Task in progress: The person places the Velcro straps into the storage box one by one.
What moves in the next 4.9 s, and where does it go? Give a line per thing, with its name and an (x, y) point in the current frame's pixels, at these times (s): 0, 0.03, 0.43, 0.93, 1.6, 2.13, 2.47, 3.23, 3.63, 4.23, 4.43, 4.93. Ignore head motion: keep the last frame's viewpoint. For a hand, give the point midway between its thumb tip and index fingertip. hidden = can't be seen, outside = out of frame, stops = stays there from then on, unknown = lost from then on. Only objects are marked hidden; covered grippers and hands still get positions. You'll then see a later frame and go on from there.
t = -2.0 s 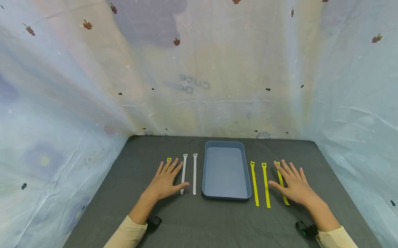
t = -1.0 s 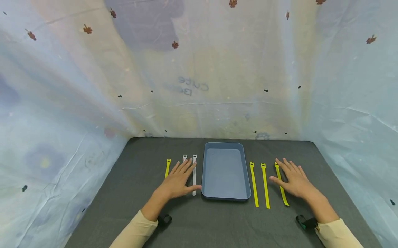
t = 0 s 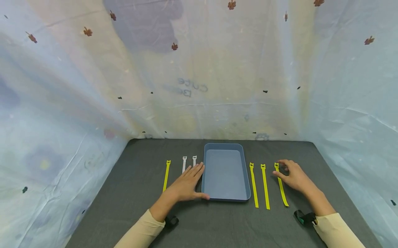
yellow Velcro strap: (281, 185) (281, 185) (281, 185) (281, 185) (284, 185) (282, 185) (283, 186) (278, 186) (273, 187) (254, 180) (249, 177) (236, 173)
right hand: (274, 169) (274, 169) (276, 169) (277, 168) (276, 169) (276, 169) (274, 167) (267, 164) (263, 165) (252, 159) (248, 156) (237, 152)

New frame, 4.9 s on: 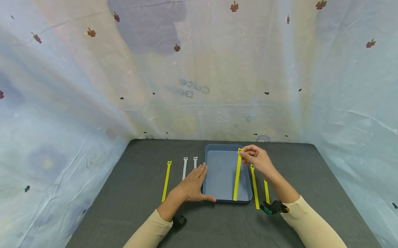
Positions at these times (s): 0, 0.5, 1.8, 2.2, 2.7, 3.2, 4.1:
yellow Velcro strap: (238, 174) (228, 171) (213, 174) (211, 174) stops
right hand: (239, 153) (228, 152) (212, 156) (209, 158) (208, 159) (209, 159) (217, 156)

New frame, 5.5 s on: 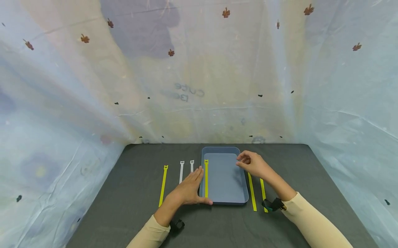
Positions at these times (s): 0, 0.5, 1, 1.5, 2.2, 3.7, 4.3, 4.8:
right hand: (235, 163) (247, 164) (256, 167) (261, 169) (260, 171) (259, 170) (257, 167) (254, 166)

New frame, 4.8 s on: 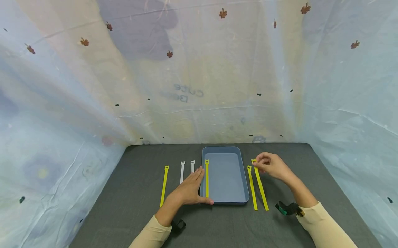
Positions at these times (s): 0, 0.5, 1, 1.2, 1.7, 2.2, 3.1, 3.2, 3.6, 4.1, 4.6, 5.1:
yellow Velcro strap: (261, 185) (252, 183) (240, 175) (235, 172) (224, 172) (218, 174) (215, 177) (215, 177) (213, 178) stops
right hand: (253, 165) (245, 163) (237, 155) (234, 152) (223, 153) (216, 155) (211, 160) stops

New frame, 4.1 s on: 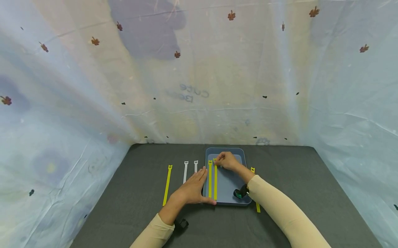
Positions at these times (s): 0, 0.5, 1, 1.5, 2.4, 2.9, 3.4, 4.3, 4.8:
yellow Velcro strap: (258, 207) (258, 207) (258, 207) (258, 207) (258, 207) (258, 207) (258, 207) (257, 189) (257, 191)
right hand: (214, 163) (214, 163) (216, 163) (224, 161) (247, 161) (253, 166) (253, 171) stops

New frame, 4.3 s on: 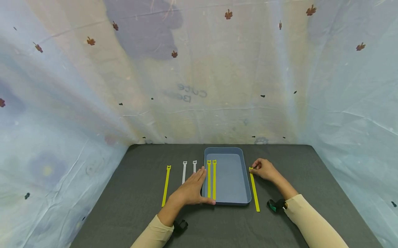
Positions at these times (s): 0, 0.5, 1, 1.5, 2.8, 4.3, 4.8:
yellow Velcro strap: (254, 189) (254, 191) (255, 191) (254, 187) (258, 183) (224, 179) (219, 180)
right hand: (250, 171) (250, 172) (251, 170) (251, 166) (252, 160) (231, 155) (226, 159)

